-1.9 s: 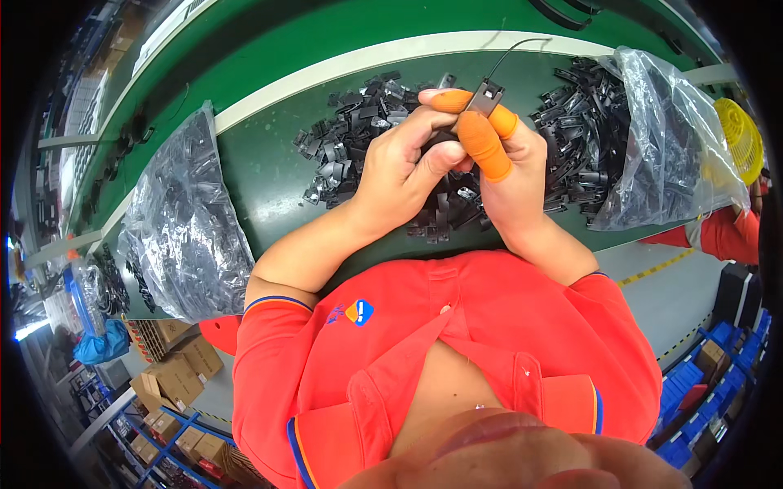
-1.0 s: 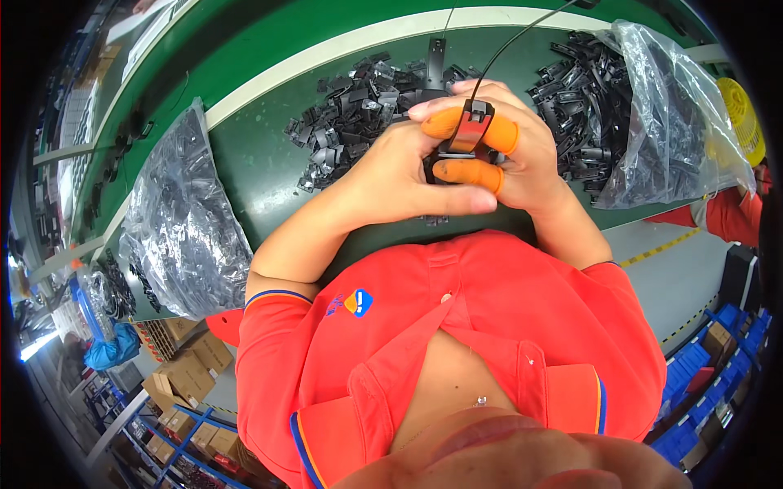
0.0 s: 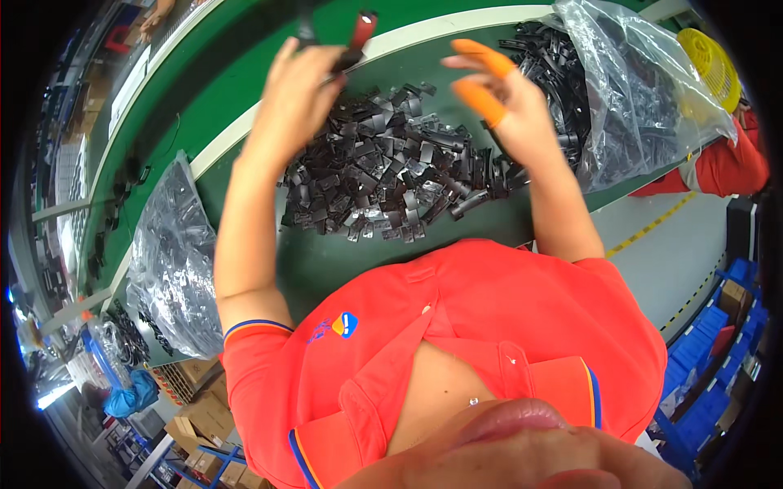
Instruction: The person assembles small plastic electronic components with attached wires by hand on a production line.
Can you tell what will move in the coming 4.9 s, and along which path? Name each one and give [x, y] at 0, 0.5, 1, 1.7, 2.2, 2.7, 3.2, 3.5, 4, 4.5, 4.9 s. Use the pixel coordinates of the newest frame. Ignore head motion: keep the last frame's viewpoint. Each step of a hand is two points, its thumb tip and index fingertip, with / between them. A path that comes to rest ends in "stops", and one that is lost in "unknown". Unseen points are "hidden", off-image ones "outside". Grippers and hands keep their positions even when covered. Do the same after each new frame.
black headphone headband with wire: hidden [132, 169] [136, 163] [179, 94] [333, 171] [352, 191] [362, 199] [360, 201] [358, 168] [347, 180] [363, 184]
curved black plastic strip: hidden [505, 83] [482, 62] [458, 83] [413, 108] [400, 120] [413, 115] [410, 116] [404, 115] [406, 138] hidden
left hand: [336, 81]/[344, 54] [232, 95]/[229, 78] [162, 152]/[160, 150] [177, 70]/[171, 73] [335, 118]/[363, 101] [356, 121]/[393, 106] [356, 119]/[392, 118] [351, 124]/[383, 122] [353, 124]/[375, 118] [382, 139]/[392, 153] [417, 183]/[410, 141]
right hand: [466, 90]/[459, 54] [517, 86]/[511, 74] [497, 72]/[492, 53] [480, 81]/[472, 60] [437, 101]/[416, 81] [422, 103]/[410, 84] [467, 82]/[405, 105] [448, 85]/[425, 80] [449, 89]/[425, 87] [442, 101]/[399, 111] [429, 110]/[416, 114]

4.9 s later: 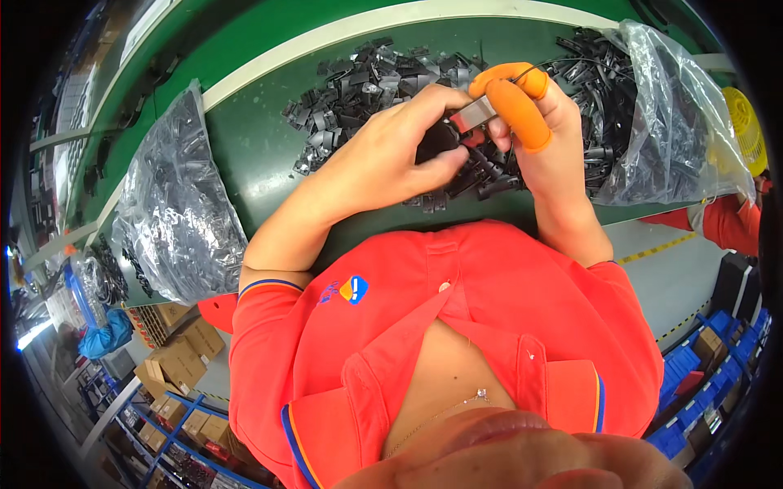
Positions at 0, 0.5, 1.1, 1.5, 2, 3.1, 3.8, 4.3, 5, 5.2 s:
black headphone headband with wire: [440, 141] [438, 139] [335, 68] [365, 78] [419, 80] [445, 94] [441, 97] [439, 100] [455, 107] [441, 110]
small black plastic cover: hidden hidden hidden [487, 79] [497, 63] hidden hidden hidden hidden hidden
left hand: [463, 155]/[469, 110] [459, 160]/[474, 118] [258, 37]/outside [302, 45]/[342, 7] [416, 71]/[426, 44] [465, 115]/[466, 80] [452, 108]/[463, 83] [463, 113]/[463, 84] [446, 111]/[466, 107] [487, 165]/[473, 110]
right hand: [497, 85]/[479, 85] [495, 76]/[470, 79] [487, 77]/[481, 62] [494, 86]/[494, 69] [511, 62]/[491, 27] [461, 85]/[446, 62] [458, 91]/[441, 62] [463, 94]/[443, 64] [444, 123]/[441, 76] [443, 143]/[439, 108]

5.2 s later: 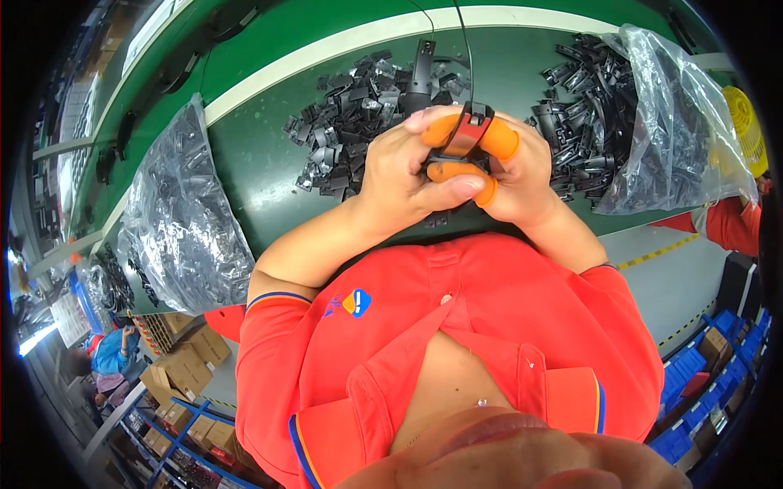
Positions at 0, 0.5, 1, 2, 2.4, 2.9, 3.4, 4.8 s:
black headphone headband with wire: [438, 128] [429, 135] [454, 114] hidden hidden hidden hidden hidden
black headphone headband with wire: hidden hidden hidden outside [365, 83] [435, 160] [439, 165] [444, 145]
curved black plastic strip: hidden hidden hidden [528, 87] [499, 86] [464, 94] [478, 97] [473, 114]
left hand: [484, 183]/[470, 126] [486, 187]/[480, 143] [454, 141]/[467, 103] outside [317, 16]/[361, 1] [413, 83]/[446, 75] [425, 87]/[451, 94] [438, 109]/[446, 129]
right hand: [440, 161]/[436, 127] [442, 169]/[439, 133] [482, 132]/[483, 72] [532, 102]/[535, 80] [541, 76]/[508, 60] [491, 89]/[480, 61] [548, 85]/[474, 88] [518, 95]/[467, 90]

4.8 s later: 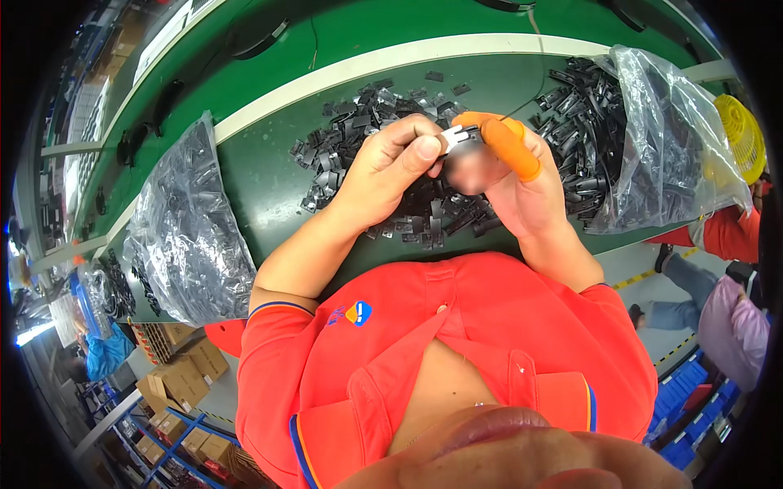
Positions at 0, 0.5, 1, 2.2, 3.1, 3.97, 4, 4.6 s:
black headphone headband with wire: [438, 174] [442, 168] [432, 182] [408, 122] [436, 145] [443, 152] stops
left hand: [432, 141]/[441, 158] [458, 175]/[450, 154] [453, 201]/[464, 166] [425, 132]/[418, 88] [444, 164]/[456, 135] [483, 224]/[471, 157] [484, 226]/[472, 160] [487, 222]/[481, 162]
right hand: [506, 125]/[460, 121] [473, 138]/[462, 130] [486, 124]/[471, 126] [485, 111]/[474, 87] [444, 139]/[430, 109] [434, 189]/[436, 153] [436, 193]/[437, 158] [440, 191]/[440, 159]

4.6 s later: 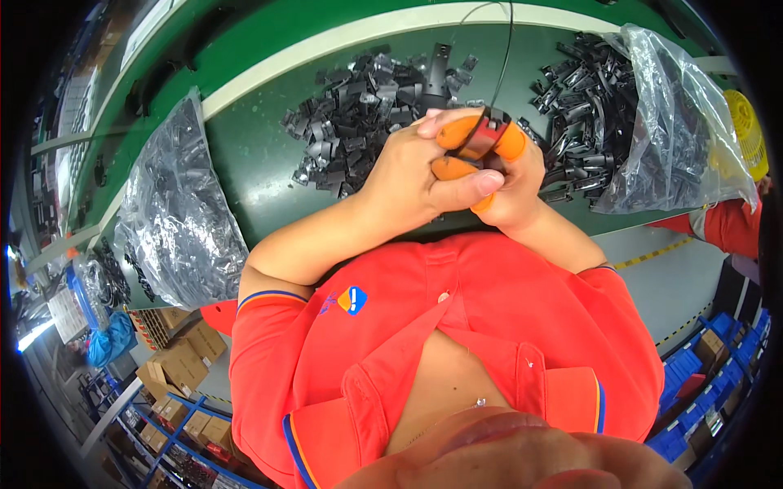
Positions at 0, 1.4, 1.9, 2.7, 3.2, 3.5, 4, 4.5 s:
black headphone headband with wire: hidden [314, 82] [431, 143] [434, 164] [430, 143] [438, 136] [449, 136] [442, 150]
curved black plastic strip: hidden [563, 47] [490, 89] [473, 99] [465, 94] [461, 116] hidden hidden
left hand: [495, 198]/[488, 135] [262, 9]/outside [402, 79]/[437, 74] [425, 87]/[452, 94] [419, 91]/[439, 91] [421, 97]/[445, 111] [460, 138]/[451, 128] [451, 169]/[465, 126]
right hand: [444, 163]/[444, 130] [564, 61]/[571, 47] [497, 100]/[491, 65] [515, 83]/[492, 66] [513, 80]/[491, 69] [526, 90]/[475, 84] [485, 119]/[465, 103] [495, 108]/[480, 104]

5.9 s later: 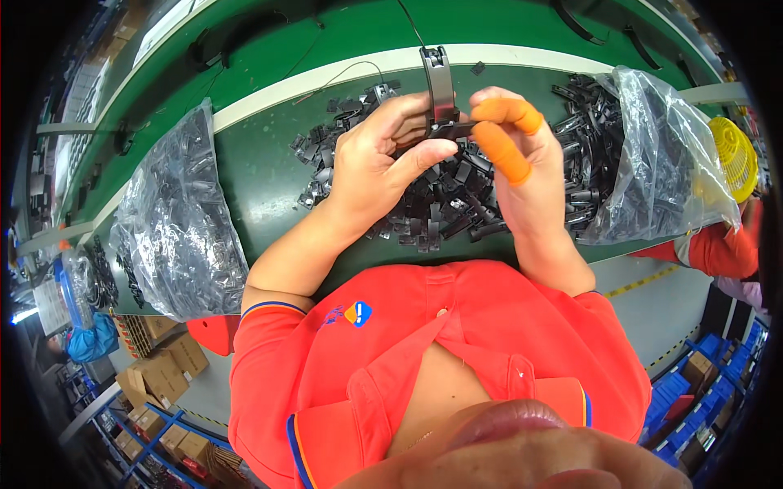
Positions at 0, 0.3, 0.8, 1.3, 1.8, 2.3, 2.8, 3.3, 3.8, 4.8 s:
black headphone headband with wire: [431, 126] [433, 132] [452, 153] [463, 160] [466, 174] [463, 169] [469, 35] hidden hidden hidden
black headphone headband with wire: hidden hidden hidden hidden hidden hidden hidden hidden [279, 16] [448, 176]
curved black plastic strip: hidden hidden hidden hidden hidden hidden hidden hidden [537, 137] [493, 127]
left hand: [448, 146]/[441, 98] [447, 148]/[442, 108] [463, 170]/[471, 141] [460, 165]/[474, 149] [502, 243]/[498, 186] [515, 220]/[505, 186] [482, 56]/[502, 41] outside outside [429, 111]/[465, 109]
right hand: [485, 130]/[484, 105] [467, 140]/[476, 95] [466, 144]/[449, 116] [447, 186]/[445, 130] [465, 213]/[468, 177] [461, 197]/[464, 168] [566, 115]/[565, 85] [565, 139]/[562, 116] [549, 142]/[548, 130] [534, 113]/[512, 101]

